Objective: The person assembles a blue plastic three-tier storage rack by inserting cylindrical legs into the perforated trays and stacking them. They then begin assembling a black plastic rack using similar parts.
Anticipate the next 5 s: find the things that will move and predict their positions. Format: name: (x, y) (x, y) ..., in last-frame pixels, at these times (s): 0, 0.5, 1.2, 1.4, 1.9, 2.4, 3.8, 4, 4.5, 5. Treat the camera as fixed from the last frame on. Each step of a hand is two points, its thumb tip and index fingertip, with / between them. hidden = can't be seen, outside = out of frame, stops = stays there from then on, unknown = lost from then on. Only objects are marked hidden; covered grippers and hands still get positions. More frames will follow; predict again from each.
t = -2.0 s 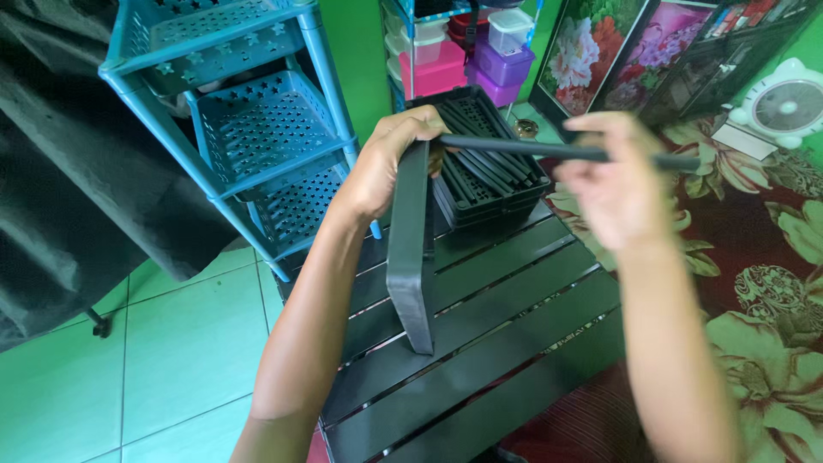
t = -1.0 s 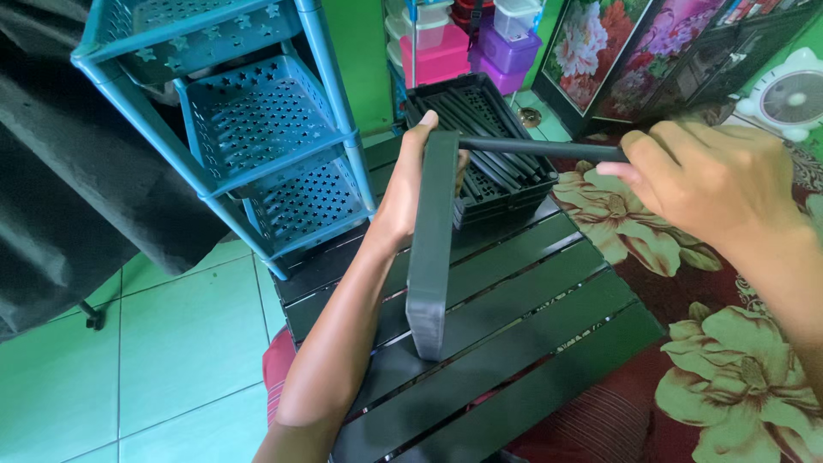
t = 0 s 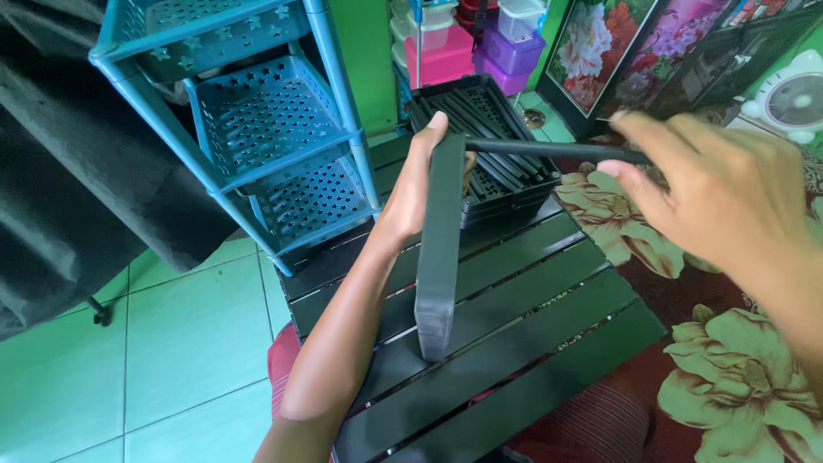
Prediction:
black perforated plastic tray: (440, 244) (431, 249) (436, 253) (435, 253) (441, 251) (440, 252) (433, 258) (439, 257) (457, 260) (449, 254)
black cylindrical rack leg: (588, 153) (587, 156) (594, 168) (594, 168) (592, 168) (602, 165) (597, 169) (603, 173) (614, 176) (605, 177)
left hand: (437, 115)/(448, 180) (440, 119)/(450, 180) (449, 124)/(454, 184) (448, 124)/(453, 182) (431, 118)/(452, 181) (448, 130)/(475, 170) (454, 138)/(465, 166) (455, 140)/(472, 165) (470, 140)/(477, 174) (462, 139)/(486, 166)
right hand: (610, 175)/(627, 138) (615, 183)/(622, 147) (623, 180)/(636, 154) (619, 184)/(619, 160) (613, 184)/(625, 164) (631, 187)/(652, 159) (601, 183)/(621, 164) (591, 174)/(614, 149) (600, 189)/(615, 160) (610, 196)/(618, 177)

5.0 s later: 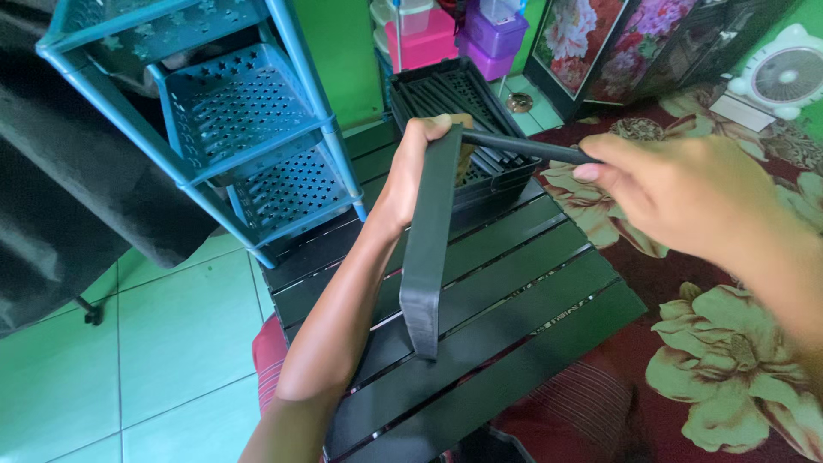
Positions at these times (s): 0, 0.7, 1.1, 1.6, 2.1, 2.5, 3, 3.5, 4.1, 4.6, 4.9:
black perforated plastic tray: (428, 238) (417, 244) (421, 243) (426, 243) (433, 242) (423, 243) (428, 248) (433, 243) (410, 240) (419, 230) (427, 235)
black cylindrical rack leg: (579, 156) (580, 157) (585, 155) (587, 151) (594, 148) (585, 160) (587, 168) (591, 151) (570, 141) (570, 127) (584, 143)
left hand: (437, 121)/(463, 149) (437, 119)/(441, 156) (443, 119)/(451, 159) (442, 125)/(454, 161) (447, 119)/(462, 154) (438, 121)/(449, 173) (442, 124)/(450, 181) (440, 117)/(458, 164) (422, 118)/(434, 158) (424, 110)/(449, 146) (433, 111)/(456, 157)
right hand: (583, 174)/(592, 155) (600, 176)/(619, 163) (600, 165)/(621, 142) (599, 174)/(616, 142) (614, 174)/(620, 145) (598, 174)/(635, 156) (613, 178)/(627, 155) (609, 170)/(623, 143) (588, 164)/(603, 131) (584, 155)/(599, 127) (553, 153)/(583, 135)

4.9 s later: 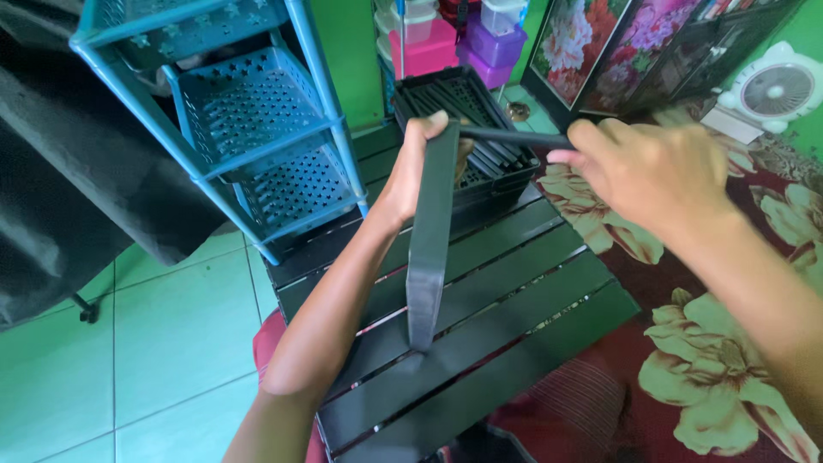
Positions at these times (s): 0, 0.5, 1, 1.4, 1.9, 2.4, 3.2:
black perforated plastic tray: (431, 231) (437, 234) (434, 233) (436, 238) (447, 235) (391, 239) (461, 261)
black cylindrical rack leg: (585, 144) (591, 151) (590, 151) (578, 139) (594, 143) (532, 91) (434, 128)
left hand: (440, 111)/(461, 156) (438, 113)/(461, 151) (444, 114)/(467, 158) (437, 110)/(450, 161) (448, 111)/(466, 154) (359, 115)/(397, 154) (383, 188)/(398, 188)
right hand: (556, 153)/(584, 137) (498, 151)/(534, 127) (503, 151)/(521, 126) (495, 147)/(495, 124) (512, 152)/(513, 126) (659, 113)/(668, 118) (553, 254)/(553, 237)

